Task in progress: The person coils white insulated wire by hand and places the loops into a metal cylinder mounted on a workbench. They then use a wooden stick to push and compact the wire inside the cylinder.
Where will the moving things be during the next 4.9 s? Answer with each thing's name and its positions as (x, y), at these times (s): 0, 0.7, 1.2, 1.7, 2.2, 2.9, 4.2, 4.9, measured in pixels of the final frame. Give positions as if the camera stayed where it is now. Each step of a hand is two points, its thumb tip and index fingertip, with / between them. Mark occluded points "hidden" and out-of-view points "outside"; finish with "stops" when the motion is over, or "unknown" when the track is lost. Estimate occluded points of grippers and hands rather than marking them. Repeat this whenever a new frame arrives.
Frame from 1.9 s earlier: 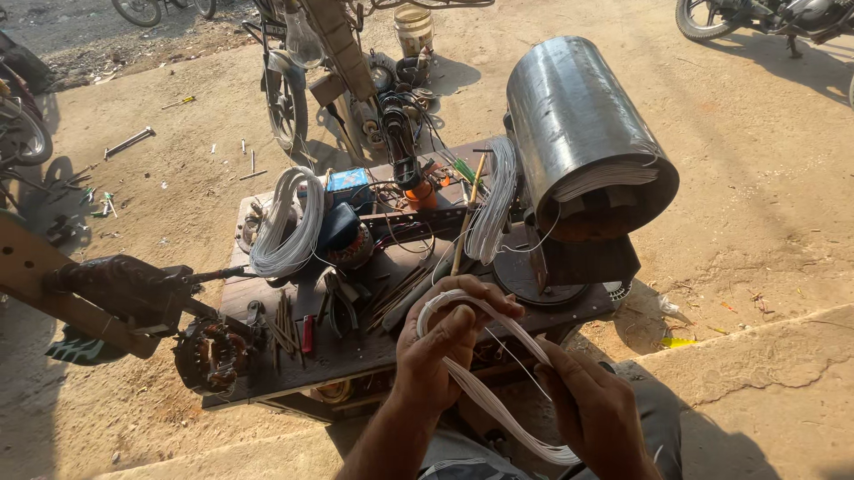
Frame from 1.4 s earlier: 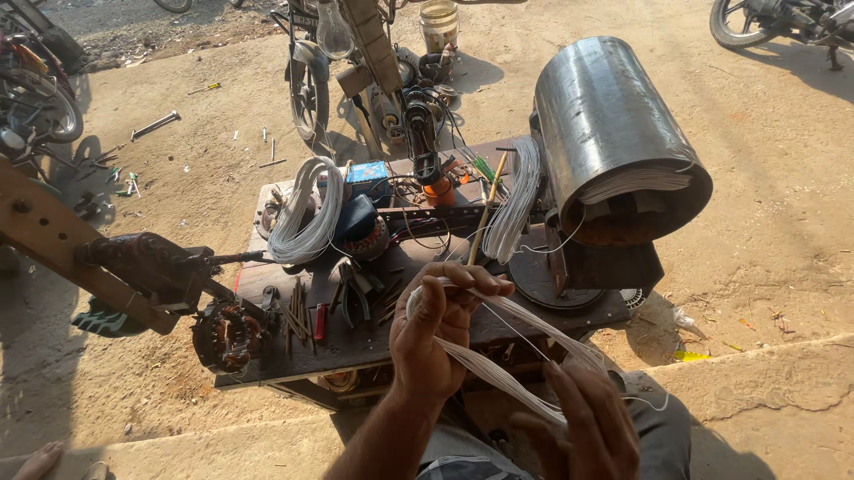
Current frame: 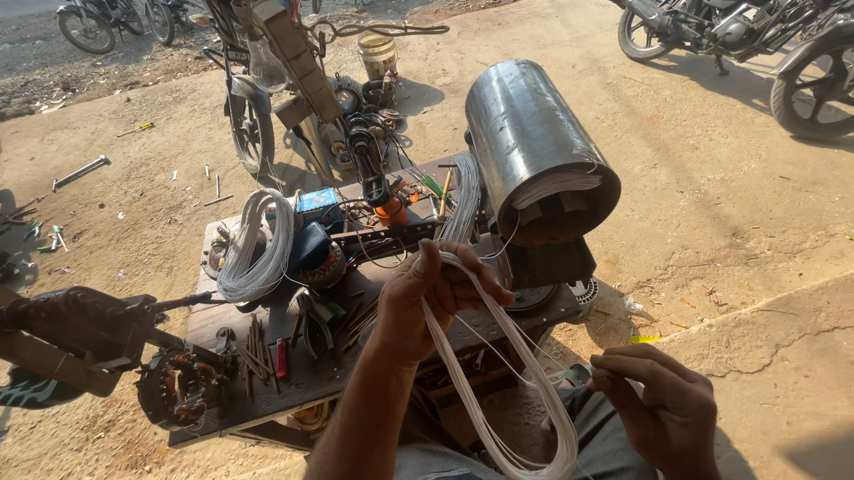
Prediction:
white wire coil: (499, 365) (453, 329) (453, 331) (512, 372) (565, 364) (573, 345) (518, 352) (515, 345)
shiny metal cylinder: (540, 151) (540, 151) (540, 151) (540, 151) (540, 151) (531, 154) (511, 160) (511, 160)
left hand: (418, 240)/(474, 262) (336, 231)/(394, 235) (353, 236)/(411, 245) (420, 233)/(480, 256) (487, 256)/(544, 270) (516, 279)/(507, 267) (492, 276)/(474, 268) (492, 284)/(481, 263)
right hand: (602, 376)/(603, 360) (545, 428)/(550, 400) (534, 441)/(536, 429) (575, 331)/(608, 306) (569, 319)/(581, 312) (573, 280)/(578, 280) (528, 293)/(544, 296) (534, 277)/(548, 272)

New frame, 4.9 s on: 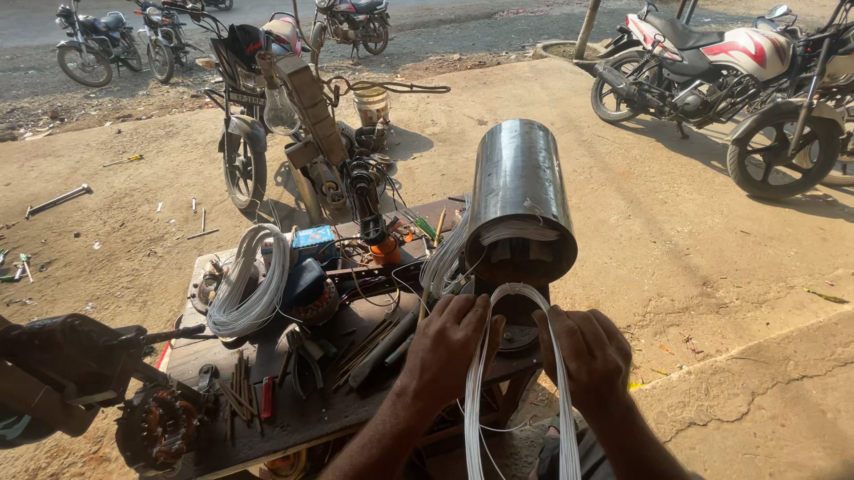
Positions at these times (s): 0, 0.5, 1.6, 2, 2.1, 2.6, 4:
white wire coil: (519, 384) (531, 377) (470, 419) (437, 410) (441, 404) (449, 418) (471, 391)
left hand: (496, 323)/(484, 302) (497, 320)/(490, 296) (460, 344)/(471, 330) (427, 307)/(436, 298) (429, 307)/(438, 297) (454, 327)/(458, 319) (471, 360)/(476, 336)
right hand: (537, 317)/(550, 312) (539, 318)/(554, 318) (533, 377)/(495, 401) (485, 465)/outside outside (483, 392)/(467, 431) (511, 393)/(504, 390)

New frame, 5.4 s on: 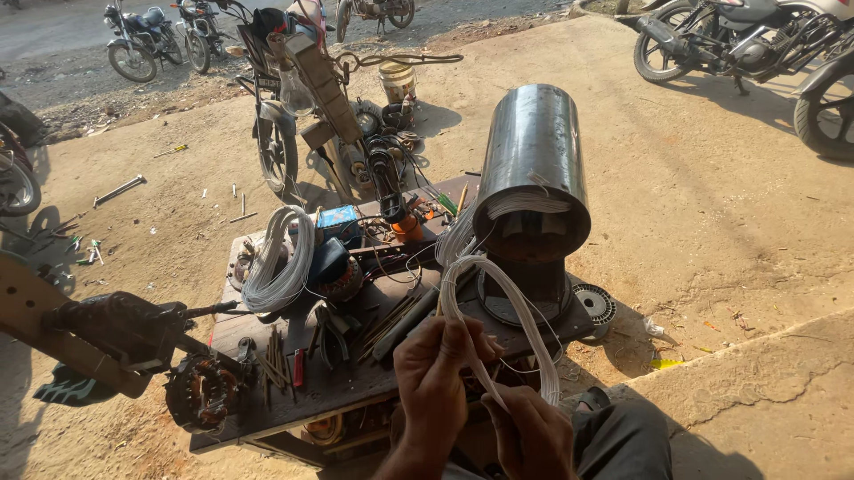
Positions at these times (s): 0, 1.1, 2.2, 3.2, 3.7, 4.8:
white wire coil: (500, 333) (538, 356) (541, 330) (538, 317) (536, 310) (543, 313)
left hand: (454, 326)/(480, 328) (479, 265)/(502, 280) (527, 307)/(494, 270) (508, 257)/(499, 245) (504, 255)/(501, 245) (510, 263)/(510, 241)
right hand: (487, 399)/(488, 387) (543, 304)/(564, 304) (548, 262)/(561, 258) (556, 245)/(563, 242) (558, 257)/(565, 248) (566, 269)/(576, 262)

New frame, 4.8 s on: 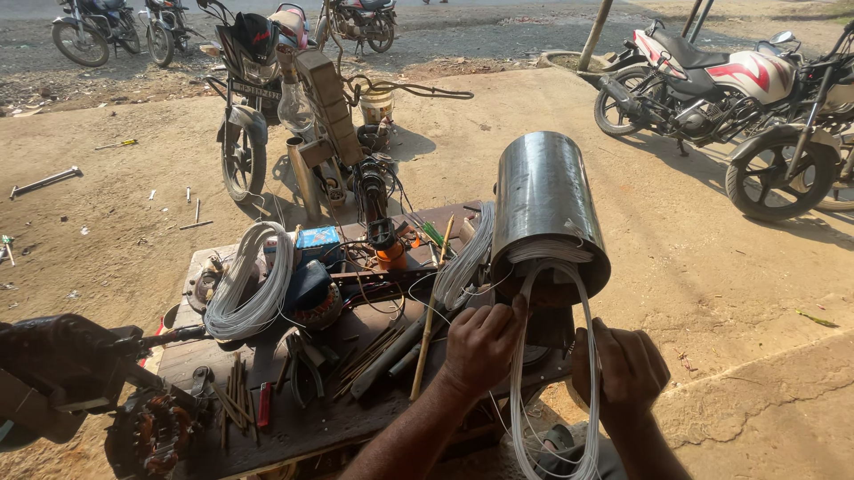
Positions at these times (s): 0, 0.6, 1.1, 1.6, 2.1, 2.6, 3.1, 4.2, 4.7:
white wire coil: (555, 369) (543, 362) (548, 367) (553, 361) (553, 355) (555, 344) (548, 343) (541, 334) (544, 333)
left hand: (520, 313)/(522, 291) (508, 302)/(509, 280) (533, 319)/(517, 285) (518, 302)/(516, 280) (522, 303)/(517, 287) (514, 305)/(512, 289) (518, 313)/(509, 284) (514, 340)/(522, 302) (509, 344)/(523, 315)
right hand: (581, 326)/(592, 320) (571, 313)/(584, 296) (575, 314)/(581, 298) (579, 303)/(579, 288) (581, 320)/(583, 300) (584, 305)/(582, 284) (569, 323)/(578, 303) (567, 346)/(568, 318) (576, 349)/(569, 317)

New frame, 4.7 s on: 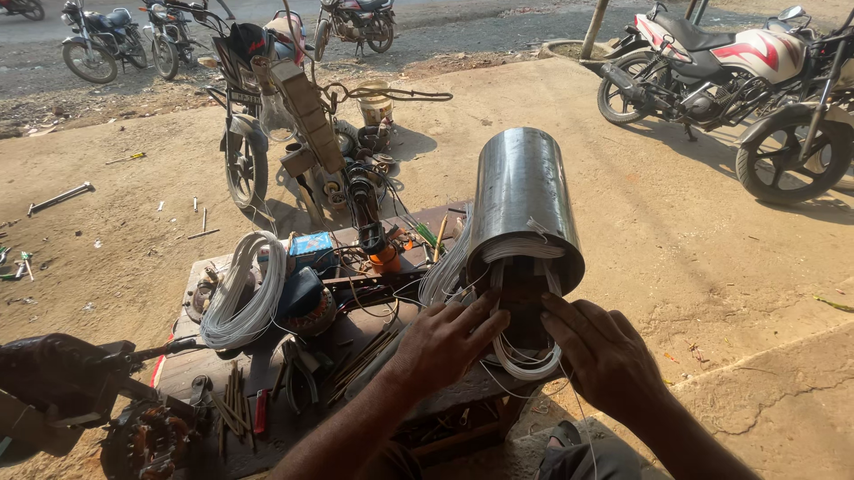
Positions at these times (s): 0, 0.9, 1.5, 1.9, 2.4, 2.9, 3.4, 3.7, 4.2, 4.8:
white wire coil: (526, 331) (528, 330) (525, 319) (529, 323) (522, 312) (521, 320) (528, 307) (526, 310) (525, 302) (523, 289)
left hand: (492, 342)/(504, 313) (492, 334)/(501, 312) (495, 322)/(509, 301) (506, 326)/(511, 311) (509, 349)/(512, 320) (516, 350)/(522, 328) (520, 345)/(521, 324) (521, 340)/(517, 320) (518, 344)/(522, 292) (511, 326)/(506, 308)
right hand: (558, 345)/(549, 314) (550, 338)/(556, 330) (549, 340)/(545, 320) (555, 327)/(542, 308) (552, 347)/(537, 319) (559, 340)/(543, 317) (555, 327)/(546, 313) (557, 321)/(547, 307) (549, 339)/(545, 307) (544, 317)/(536, 292)

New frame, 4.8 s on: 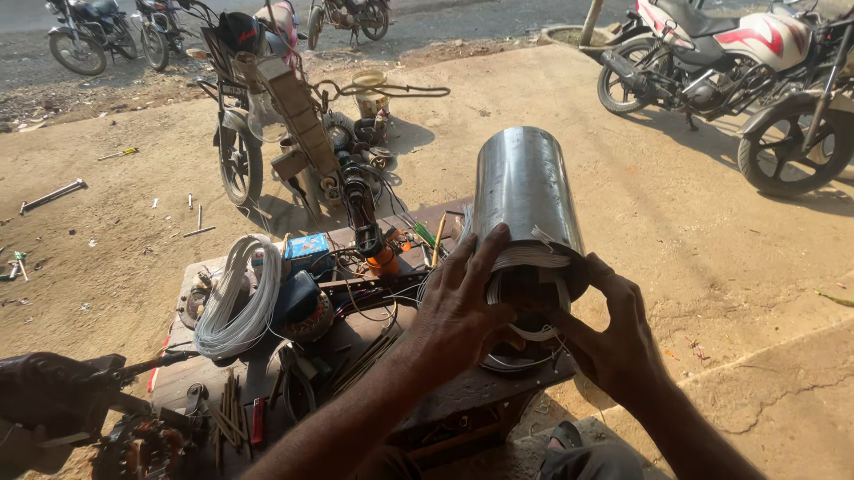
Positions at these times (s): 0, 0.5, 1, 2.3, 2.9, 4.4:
left hand: (515, 340)/(509, 321) (509, 344)/(505, 316) (511, 358)/(517, 342) (495, 344)/(508, 352) (484, 348)/(484, 360) (461, 347)/(431, 305)
right hand: (549, 330)/(542, 305) (578, 339)/(599, 297) (560, 360)/(576, 351) (579, 299)/(572, 293) (481, 418)/(487, 407) (686, 332)/(692, 326)

